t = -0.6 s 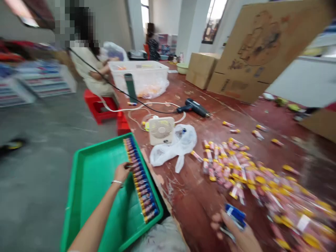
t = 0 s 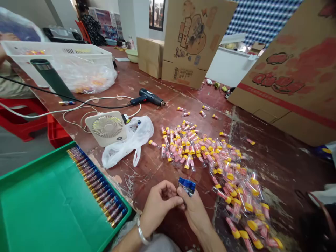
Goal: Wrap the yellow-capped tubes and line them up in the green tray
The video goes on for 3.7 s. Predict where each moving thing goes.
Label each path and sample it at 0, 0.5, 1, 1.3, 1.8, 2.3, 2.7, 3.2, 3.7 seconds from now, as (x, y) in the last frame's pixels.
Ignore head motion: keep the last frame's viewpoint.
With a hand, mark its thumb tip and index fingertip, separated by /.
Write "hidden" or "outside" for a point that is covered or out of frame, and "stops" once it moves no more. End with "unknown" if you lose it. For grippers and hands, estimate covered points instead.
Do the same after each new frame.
yellow-capped tube: hidden hidden hidden hidden (169, 174) (180, 194) (172, 194) (173, 195) (181, 203)
bunch of blue wrapper sleeves: (187, 186) (202, 187) (206, 187) (212, 187) (215, 190) (208, 191) (206, 193) (208, 192) (210, 190)
left hand: (184, 198)/(177, 195) (183, 188)/(178, 194) (169, 158)/(171, 159) (177, 153)/(177, 149) (172, 173)/(170, 173) (183, 187)/(184, 190) (188, 193)/(181, 197) (187, 195)/(184, 195) (186, 212)/(188, 199)
right hand: (179, 187)/(181, 193) (195, 185)/(191, 186) (195, 183)/(199, 193) (200, 182)/(204, 192) (203, 183)/(207, 193) (196, 184)/(200, 197) (194, 188)/(197, 196) (195, 188)/(196, 194) (198, 184)/(203, 196)

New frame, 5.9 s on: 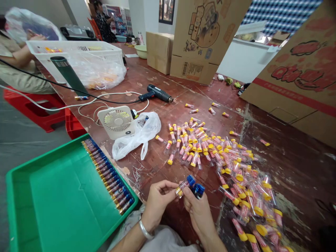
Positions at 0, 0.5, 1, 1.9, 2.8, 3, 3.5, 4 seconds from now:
yellow-capped tube: (183, 187) (86, 171) (95, 165) hidden hidden hidden hidden hidden
yellow-capped tube: (171, 157) (171, 157) (171, 157) (171, 157) (178, 197) (178, 196) (178, 194) (181, 186)
bunch of blue wrapper sleeves: (198, 190) hidden hidden (205, 185) (212, 187) (210, 187) (201, 189) (195, 190)
left hand: (182, 190)/(181, 189) (90, 171)/(91, 169) (93, 161)/(92, 161) (181, 174)/(179, 178) (183, 204)/(181, 197) (183, 203)/(181, 195) (183, 201)/(177, 188) (179, 190)/(180, 186)

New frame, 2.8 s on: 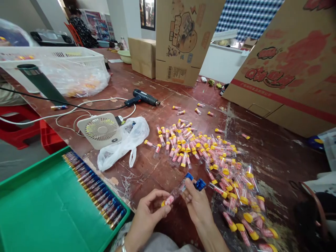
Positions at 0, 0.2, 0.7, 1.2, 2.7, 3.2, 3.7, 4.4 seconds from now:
yellow-capped tube: (170, 200) (169, 199) (169, 197) (172, 189) (72, 173) hidden hidden hidden
bunch of blue wrapper sleeves: (200, 185) (198, 185) (189, 189) (184, 190) hidden hidden (177, 185) (191, 181)
left hand: (173, 207)/(171, 199) (173, 206)/(171, 197) (173, 203)/(167, 191) (168, 193)/(169, 189) (59, 174)/(58, 174) (69, 174)/(67, 173) (175, 201)/(171, 198) (174, 183)/(173, 196)
right hand: (187, 179)/(192, 187) (185, 181)/(190, 187) (175, 187)/(172, 187) (171, 188)/(168, 185) unknown

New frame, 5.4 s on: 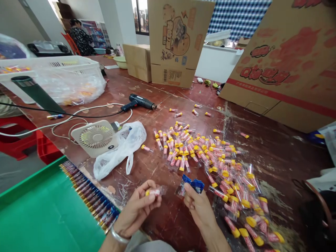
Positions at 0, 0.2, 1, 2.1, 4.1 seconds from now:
yellow-capped tube: (155, 192) (166, 200) (168, 207) (168, 198) (62, 182)
bunch of blue wrapper sleeves: (197, 186) (195, 188) (192, 189) (179, 197) (169, 190)
left hand: (159, 195)/(158, 188) (165, 203)/(167, 196) (170, 211)/(170, 206) (166, 202)/(165, 199) (60, 179)/(57, 178)
right hand: (186, 184)/(193, 195) (183, 185)/(191, 196) (181, 187)/(188, 198) (167, 199)/(165, 195) (159, 193)/(162, 196)

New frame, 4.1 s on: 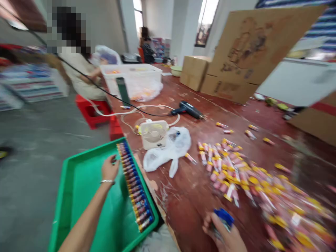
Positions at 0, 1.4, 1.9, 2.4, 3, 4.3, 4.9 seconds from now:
yellow-capped tube: (191, 158) (191, 158) (199, 165) (211, 223) (213, 230) (218, 222) (217, 220)
bunch of blue wrapper sleeves: (224, 219) (258, 234) (267, 239) (277, 244) (270, 240) (245, 236) (239, 237)
left hand: (122, 156)/(120, 154) (222, 199)/(220, 202) (201, 171)/(203, 169) (223, 244)/(212, 224) (228, 247)/(219, 231) (224, 233)/(223, 220) (221, 227)/(216, 225)
right hand: (212, 216)/(210, 221) (241, 223)/(244, 241) unknown

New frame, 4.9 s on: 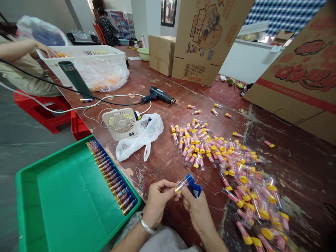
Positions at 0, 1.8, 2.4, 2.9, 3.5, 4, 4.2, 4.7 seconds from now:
yellow-capped tube: (183, 185) (88, 156) hidden hidden hidden hidden hidden hidden
yellow-capped tube: hidden hidden hidden hidden (183, 158) (187, 194) stops
bunch of blue wrapper sleeves: (195, 190) (184, 184) (195, 187) (215, 188) (225, 189) (217, 188) (215, 188) (205, 190)
left hand: (181, 188)/(178, 187) (91, 154)/(89, 152) (191, 197)/(184, 200) (189, 168)/(188, 171) (186, 159)/(185, 157) (190, 201)/(190, 195) (189, 200)/(189, 195) (190, 202)/(182, 190)
right hand: (183, 186)/(180, 189) (176, 183)/(177, 190) (190, 185)/(189, 190) (204, 183)/(204, 189) (213, 184)/(216, 193) (205, 180)/(209, 190) (202, 182)/(206, 191) (189, 188)/(186, 185)

